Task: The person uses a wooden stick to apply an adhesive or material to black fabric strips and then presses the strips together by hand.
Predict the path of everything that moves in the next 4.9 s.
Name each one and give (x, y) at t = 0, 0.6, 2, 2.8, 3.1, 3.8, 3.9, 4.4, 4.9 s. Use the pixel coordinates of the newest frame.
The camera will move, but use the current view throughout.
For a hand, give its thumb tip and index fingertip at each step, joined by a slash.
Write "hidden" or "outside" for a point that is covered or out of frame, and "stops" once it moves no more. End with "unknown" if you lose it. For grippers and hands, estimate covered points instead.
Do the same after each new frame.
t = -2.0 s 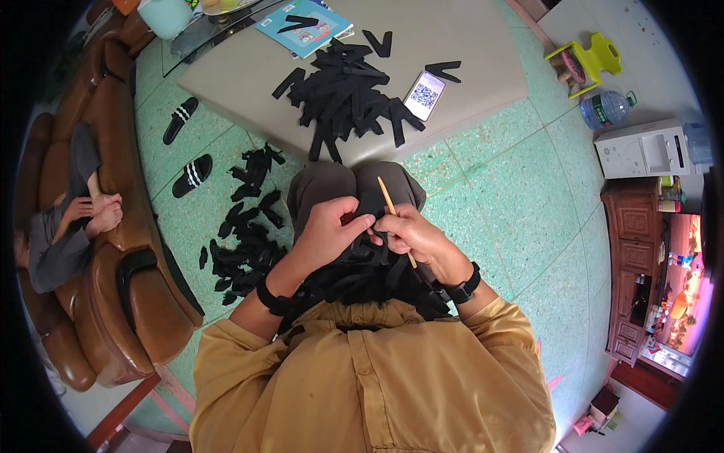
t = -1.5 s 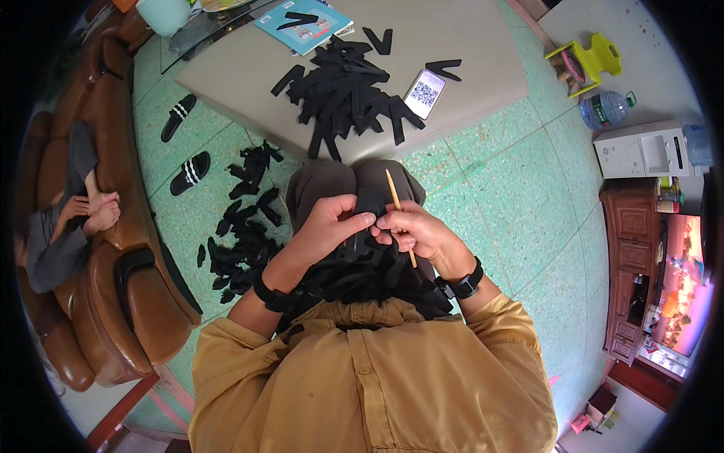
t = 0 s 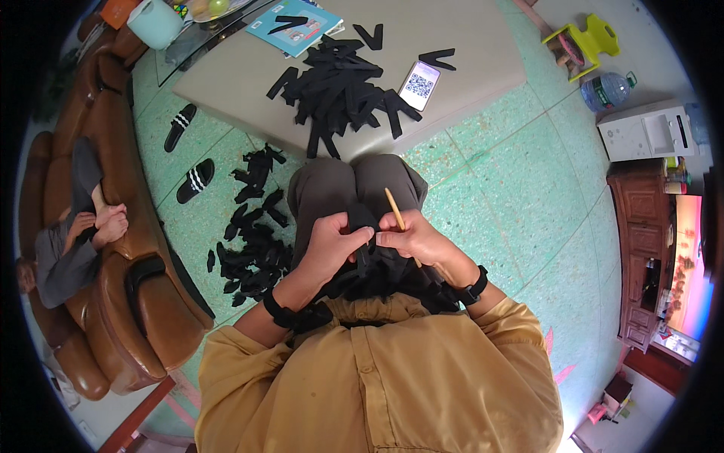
wooden stick: (403, 226) (412, 229) (416, 214) (421, 216) (414, 219) (411, 224) (411, 226) (420, 217) (408, 223)
black V-shaped fabric strip: (362, 228) (366, 236) (362, 228) (361, 214) (357, 209) (358, 193) (357, 192) stops
left hand: (370, 230)/(370, 232) (374, 230)/(374, 237) (371, 223)/(375, 229) (374, 220)/(376, 223) (371, 215)/(370, 217) (371, 213)/(368, 208) (371, 212)/(368, 206) (373, 218)/(372, 215) (373, 218)/(373, 215)
right hand: (376, 237)/(384, 242) (383, 237)/(392, 245) (387, 235)/(391, 239) (389, 230)/(393, 236) (384, 237)/(391, 241) (380, 231)/(382, 239) (380, 232)/(386, 242) (387, 222)/(389, 224) (392, 222)/(396, 214)

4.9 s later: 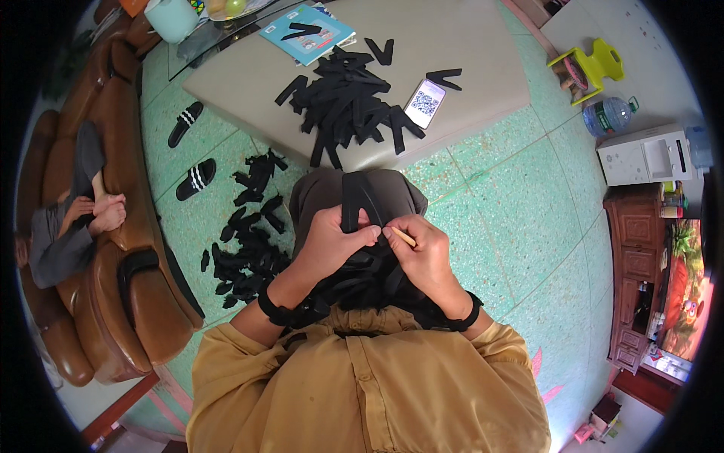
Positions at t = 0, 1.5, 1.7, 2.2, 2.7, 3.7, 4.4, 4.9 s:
wooden stick: (406, 238) hidden hidden (438, 221) (434, 230) (431, 223) (432, 209) (432, 210)
black V-shaped fabric strip: (358, 199) (391, 222) (392, 220) (394, 213) (376, 223) (390, 202) (393, 224) (396, 228)
left hand: (373, 230)/(373, 228) (371, 219)/(377, 211) (377, 212)/(383, 204) (386, 212)/(384, 209) (373, 220)/(362, 207) (384, 204)/(387, 203) (389, 238)/(390, 241) (383, 243)/(390, 243)
right hand: (391, 236)/(395, 228) (406, 228)/(414, 228) (407, 222)/(418, 230) (406, 216)/(416, 218) (404, 229)/(403, 234) (403, 227)/(417, 235) (399, 213)/(419, 222) (399, 213)/(414, 214)

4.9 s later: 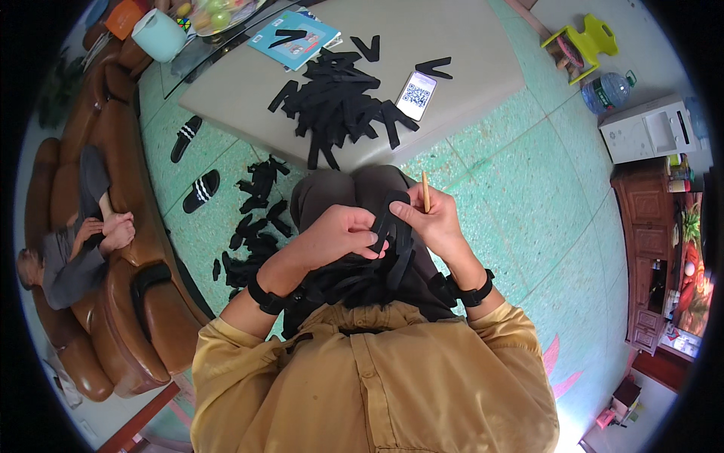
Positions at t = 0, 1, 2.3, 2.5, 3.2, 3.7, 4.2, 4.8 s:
wooden stick: (427, 202) (406, 228) (415, 217) (423, 222) (424, 211) (420, 221) (416, 225) (406, 217)
black V-shaped fabric strip: (391, 223) (382, 200) (379, 190) (380, 193) (383, 235) stops
left hand: (379, 238)/(387, 238) (373, 221)/(370, 219) (377, 198)/(378, 202) (374, 193)/(378, 198) (377, 213)/(371, 225) (381, 235)/(371, 245) (378, 238)/(351, 244) (380, 243)/(371, 249)
right hand: (393, 208)/(408, 207) (387, 230)/(392, 222) (389, 217)/(390, 224) (397, 215)/(393, 226) (392, 213)/(397, 219) (391, 234)/(403, 238) (387, 239)/(401, 243) (381, 226)/(399, 230)

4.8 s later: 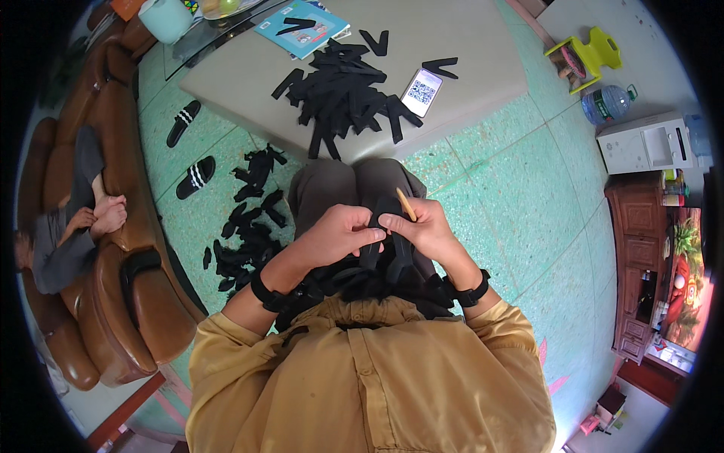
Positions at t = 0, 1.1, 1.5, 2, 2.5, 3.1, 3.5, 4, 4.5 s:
wooden stick: (409, 211) (431, 210) (426, 214) (419, 218) (441, 206) (433, 216) (426, 217) (420, 220) (429, 217)
black V-shaped fabric strip: (386, 228) (383, 201) (386, 214) (386, 222) (388, 206) (384, 207) (381, 209) (390, 216) (394, 215)
left hand: (383, 236)/(373, 241) (379, 210)/(382, 214) (385, 219)/(385, 214) (380, 207)/(378, 224) (368, 192)/(372, 187) (382, 216)/(386, 208) (387, 211)/(387, 213) (387, 220)/(366, 228) (385, 223)/(364, 229)
right hand: (384, 218)/(402, 223) (399, 220)/(403, 225) (404, 214)/(410, 200) (394, 222)/(400, 215) (404, 211)/(401, 207) (400, 216)/(399, 216) (396, 218)/(401, 222) (396, 220)/(402, 222) (396, 222)/(417, 234)

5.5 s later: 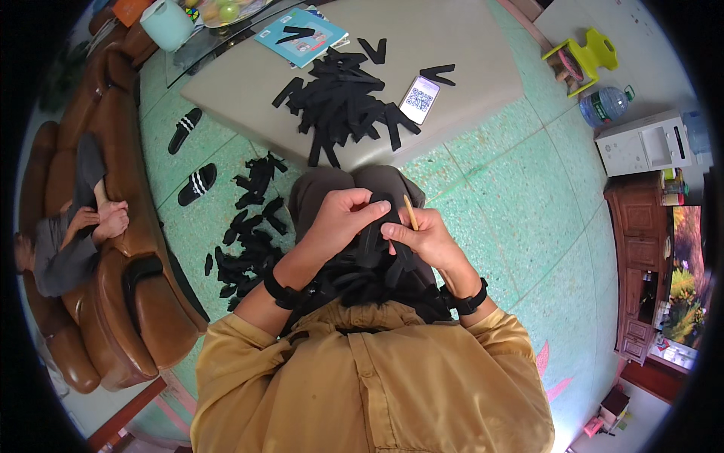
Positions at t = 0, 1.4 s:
wooden stick: (413, 219) (398, 179)
black V-shaped fabric strip: (380, 226) (373, 212)
left hand: (382, 205)/(368, 219) (360, 198)/(361, 203)
right hand: (383, 230)/(395, 239) (373, 183)/(382, 199)

